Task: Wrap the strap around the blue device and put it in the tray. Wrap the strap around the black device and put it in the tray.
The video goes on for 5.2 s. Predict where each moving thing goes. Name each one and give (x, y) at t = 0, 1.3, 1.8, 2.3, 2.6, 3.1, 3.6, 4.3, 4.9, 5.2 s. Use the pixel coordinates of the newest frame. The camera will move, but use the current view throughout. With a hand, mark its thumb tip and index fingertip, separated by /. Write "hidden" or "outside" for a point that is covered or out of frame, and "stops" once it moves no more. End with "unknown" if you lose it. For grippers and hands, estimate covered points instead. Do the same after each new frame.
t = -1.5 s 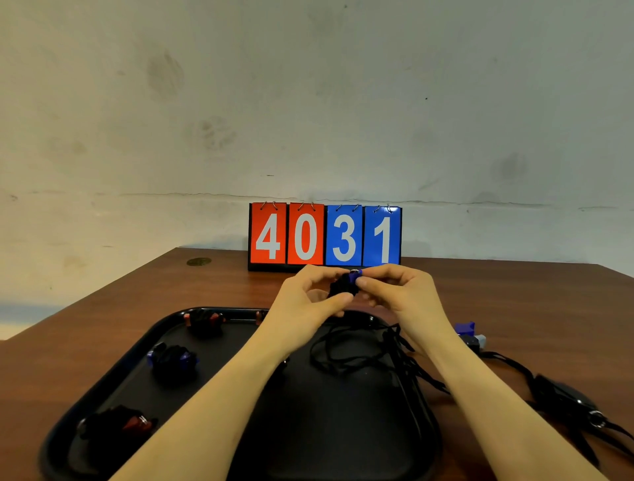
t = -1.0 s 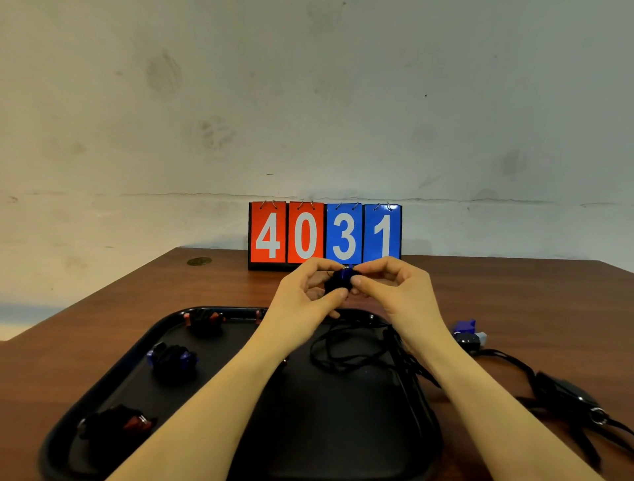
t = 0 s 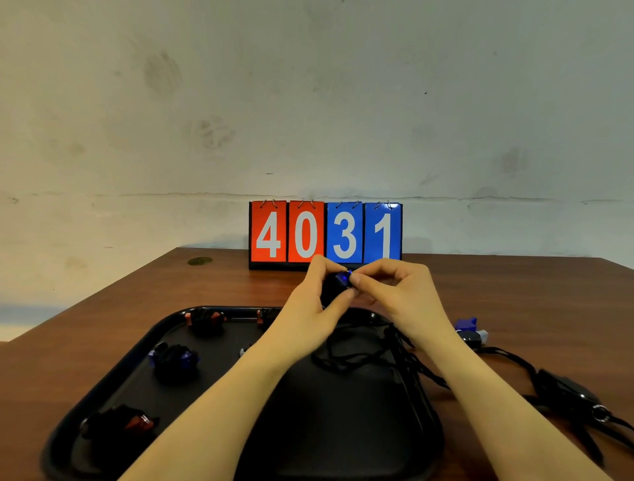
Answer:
blue whistle with black strap: (338, 284) (341, 285) (337, 283) (337, 273) (321, 297) (246, 420) (247, 434) stops
black and gray whistle with strap: (472, 338) (472, 338) (472, 338) (472, 338) (472, 338) (472, 338) (472, 338) (459, 343) (463, 328) (442, 295)
left hand: (355, 291)/(351, 276) (356, 292)/(350, 273) (357, 289)/(353, 274) (350, 279)/(348, 260) (328, 295)/(340, 269) (256, 432)/(263, 385) (271, 409)/(276, 364) (431, 332)/(435, 332) (425, 319)/(429, 320) (413, 292)/(418, 293)
right hand: (353, 278)/(350, 275) (352, 281)/(356, 284) (363, 267)/(358, 270) (355, 268)/(358, 269) (344, 291)/(349, 295) (282, 413)/(285, 416) (298, 392)/(296, 393) (471, 332)/(448, 323) (457, 319)/(452, 309) (434, 294)/(424, 279)

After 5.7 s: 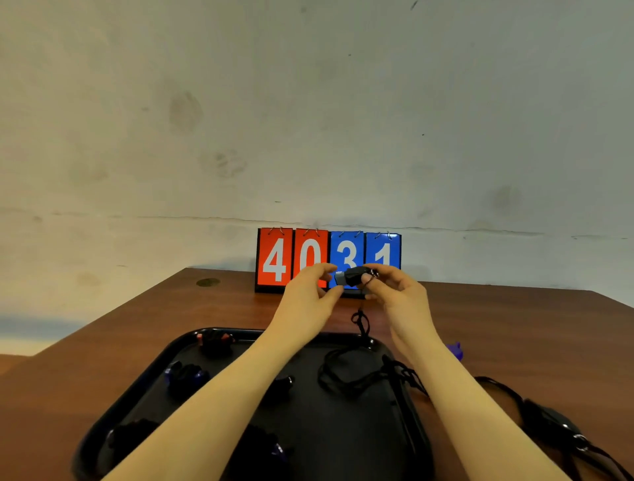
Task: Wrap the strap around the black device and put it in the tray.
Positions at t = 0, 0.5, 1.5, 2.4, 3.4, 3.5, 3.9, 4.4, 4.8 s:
black and gray whistle with strap: (353, 277) (322, 283) (319, 282) (314, 312) (345, 305) (338, 293) (323, 286) (317, 304) (334, 314)
left hand: (341, 281)/(339, 259) (312, 287)/(314, 280) (304, 292)/(307, 284) (314, 308)/(319, 296) (325, 316)/(324, 302) (318, 305)/(317, 291) (309, 297)/(306, 286) (310, 303)/(310, 295) (322, 314)/(323, 304)
right hand: (363, 278)/(363, 266) (353, 290)/(340, 294) (370, 289)/(362, 277) (317, 323)/(315, 318) (344, 301)/(336, 299) (336, 301)/(330, 302) (322, 312)/(319, 323) (328, 302)/(323, 303) (337, 297)/(336, 292)

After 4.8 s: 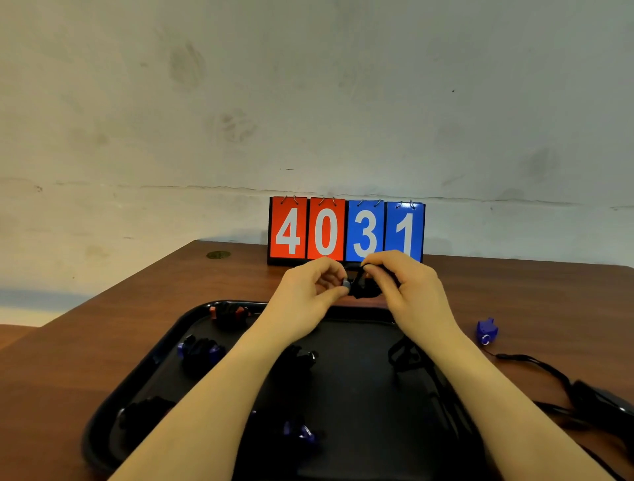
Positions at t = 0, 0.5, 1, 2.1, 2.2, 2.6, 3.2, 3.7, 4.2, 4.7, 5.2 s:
black and gray whistle with strap: (364, 286) (380, 286) (348, 255) (363, 294) (367, 298) (378, 293) (352, 260) (350, 277) (369, 288) (371, 272) (340, 258)
left hand: (349, 286)/(351, 275) (360, 290)/(363, 277) (332, 264)/(331, 255) (346, 290)/(351, 283) (351, 294)/(356, 288) (360, 291)/(365, 282) (337, 265)/(337, 258) (337, 275)/(340, 269) (351, 286)/(358, 280) (352, 276)/(355, 263) (325, 260)/(325, 252)
right hand: (367, 267)/(364, 261) (380, 266)/(376, 262) (355, 283)/(352, 289) (374, 264)/(368, 260) (374, 266)/(367, 262) (378, 268)/(371, 265) (360, 280)/(364, 298) (367, 273)/(359, 270) (373, 273)/(369, 265) (377, 272)/(368, 276) (358, 286)/(348, 283)

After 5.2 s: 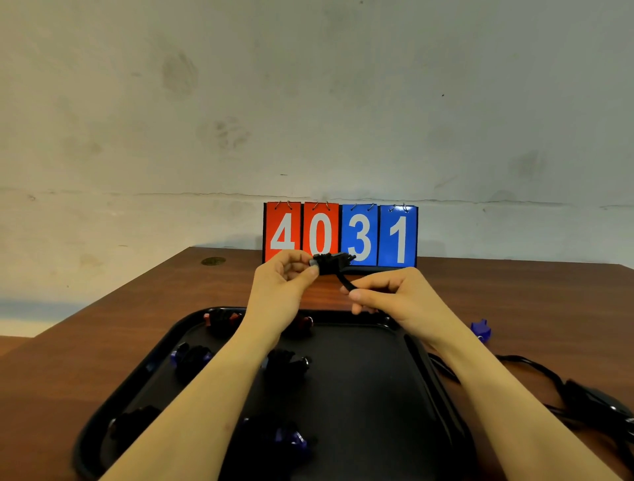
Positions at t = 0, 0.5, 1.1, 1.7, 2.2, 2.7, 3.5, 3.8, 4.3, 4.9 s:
black and gray whistle with strap: (332, 263) (342, 282) (360, 290) (357, 269) (352, 266) (350, 275) (337, 278) (335, 280) (333, 283) (330, 283)
left hand: (317, 265)/(316, 257) (328, 279)/(331, 272) (341, 288)/(348, 280) (338, 276)/(339, 262) (337, 279)/(335, 266) (345, 279)/(345, 248) (346, 284)/(345, 262) (345, 287)/(346, 263) (344, 289)/(343, 268) (336, 279)/(341, 274)
right hand: (350, 291)/(340, 288) (360, 278)/(352, 272) (369, 273)/(364, 269) (370, 270)/(365, 261) (365, 268)/(357, 264) (361, 275)/(357, 267) (353, 278)/(355, 267) (357, 279)/(349, 272) (356, 283)/(347, 274) (345, 287)/(339, 278)

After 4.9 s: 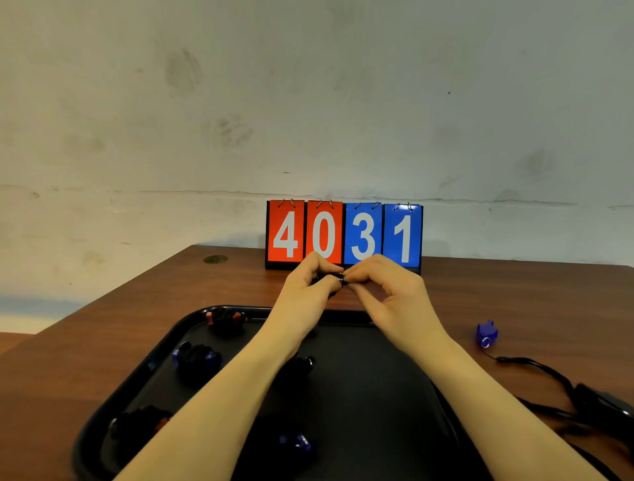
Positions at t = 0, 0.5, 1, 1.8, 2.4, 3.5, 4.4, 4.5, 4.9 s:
black and gray whistle with strap: (334, 281) (333, 291) (341, 300) (343, 290) (348, 298) (339, 284) (340, 281) (343, 281) (369, 297)
left hand: (340, 276)/(345, 272) (349, 285)/(353, 279) (353, 306)/(355, 283) (352, 294)/(352, 275) (357, 306)/(359, 285) (354, 293)/(346, 272) (350, 296)/(344, 267) (348, 290)/(348, 266) (372, 300)/(367, 281)
right hand: (349, 285)/(343, 275) (349, 298)/(348, 290) (353, 309)/(353, 301) (359, 288)/(354, 286) (352, 306)/(358, 300) (353, 284)/(348, 272) (358, 278)/(358, 280) (362, 274)/(361, 278) (384, 288)/(384, 293)

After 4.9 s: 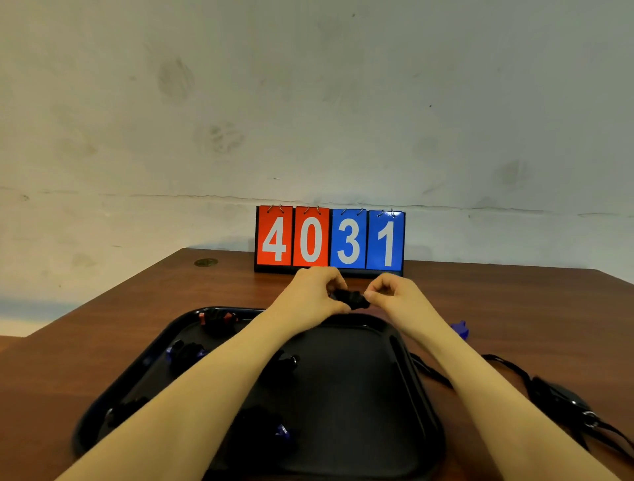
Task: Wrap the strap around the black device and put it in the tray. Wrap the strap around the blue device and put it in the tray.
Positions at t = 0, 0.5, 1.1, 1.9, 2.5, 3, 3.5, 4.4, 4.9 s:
black and gray whistle with strap: (350, 299) (353, 321) (353, 323) stops
blue whistle with black strap: (460, 330) (460, 330) (450, 329) (438, 327) (391, 277) (337, 266) (328, 274) (320, 272) (321, 270)
left hand: (352, 302)/(348, 284) (351, 326)/(346, 310) (389, 320)/(383, 300) (429, 329)/(439, 309) (395, 280)/(389, 263) (325, 265)/(341, 252) (315, 275)/(318, 266) (305, 269)/(308, 261) (304, 274)/(305, 264)
right hand: (364, 290)/(363, 295) (363, 309)/(363, 313) (417, 314)/(415, 315) (452, 320)/(450, 328) (408, 269)/(402, 276) (357, 259)/(352, 263) (352, 270)/(349, 274) (368, 266)/(366, 268) (383, 270)/(377, 260)

